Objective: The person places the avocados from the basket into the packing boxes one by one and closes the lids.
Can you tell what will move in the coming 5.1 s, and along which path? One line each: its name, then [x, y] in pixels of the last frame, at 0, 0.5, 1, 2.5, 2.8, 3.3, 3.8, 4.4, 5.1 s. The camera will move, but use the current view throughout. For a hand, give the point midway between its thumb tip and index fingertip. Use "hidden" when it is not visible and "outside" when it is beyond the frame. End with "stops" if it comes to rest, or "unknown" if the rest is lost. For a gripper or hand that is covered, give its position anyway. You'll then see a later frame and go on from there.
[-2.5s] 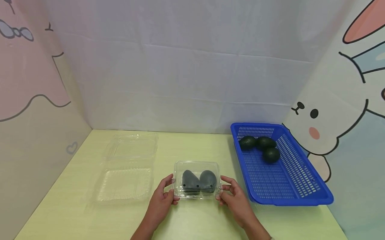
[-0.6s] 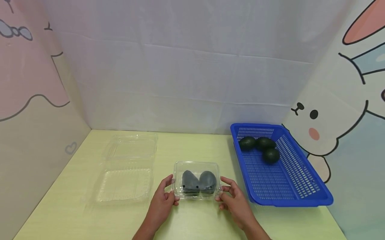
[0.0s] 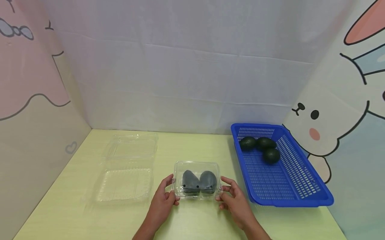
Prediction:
small clear plastic box: [197, 180] [197, 177] [197, 171] [197, 160] stops
left hand: [173, 183] [173, 180] [173, 175] [174, 163] [173, 162] [175, 156] [149, 155] [115, 165] [96, 172]
right hand: [219, 185] [218, 181] [218, 175] [217, 164] [221, 163] [218, 162] [234, 149] [248, 143] [261, 134]

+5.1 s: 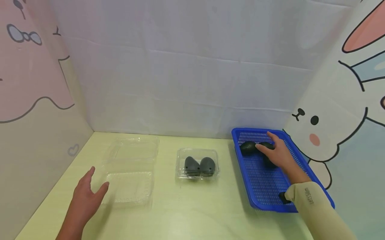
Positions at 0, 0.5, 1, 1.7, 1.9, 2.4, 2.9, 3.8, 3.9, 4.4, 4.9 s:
large clear plastic box: [130, 171] [130, 171] [130, 171] [131, 171] [131, 172] [133, 177] [137, 182] [138, 187] stops
left hand: [98, 173] [94, 175] [95, 173] [96, 177] [96, 178] [101, 184] [103, 188] [104, 193] [104, 193] [106, 192] [106, 196]
right hand: [262, 138] [266, 136] [265, 138] [263, 142] [262, 143] [262, 145] [261, 149] stops

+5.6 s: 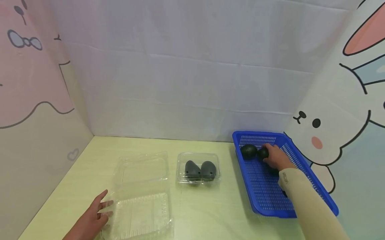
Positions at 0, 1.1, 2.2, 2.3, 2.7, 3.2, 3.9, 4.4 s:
dark green avocado: [263, 153] [259, 147] [216, 151] [210, 155] [188, 170] [167, 184] [159, 193] [159, 198]
right hand: [263, 154] [256, 144] [213, 153] [208, 156] [186, 171] [166, 186] [158, 195] [156, 198]

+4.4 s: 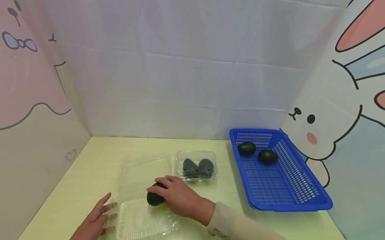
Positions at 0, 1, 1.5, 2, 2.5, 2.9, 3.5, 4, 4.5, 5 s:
right hand: [154, 196] [154, 205] [154, 204] [160, 195] [182, 171] [206, 154] [238, 143] [254, 146] [259, 150] [259, 153]

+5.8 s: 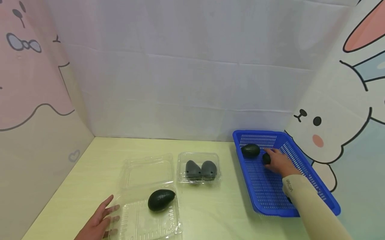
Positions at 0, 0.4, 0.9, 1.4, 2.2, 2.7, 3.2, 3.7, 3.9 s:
dark green avocado: [269, 159] [268, 160] [267, 162] [269, 157] [260, 148] [244, 147] [226, 154] [210, 162] [197, 171]
right hand: [265, 159] [267, 159] [265, 160] [267, 156] [255, 148] [239, 149] [223, 156] [204, 165] [194, 174]

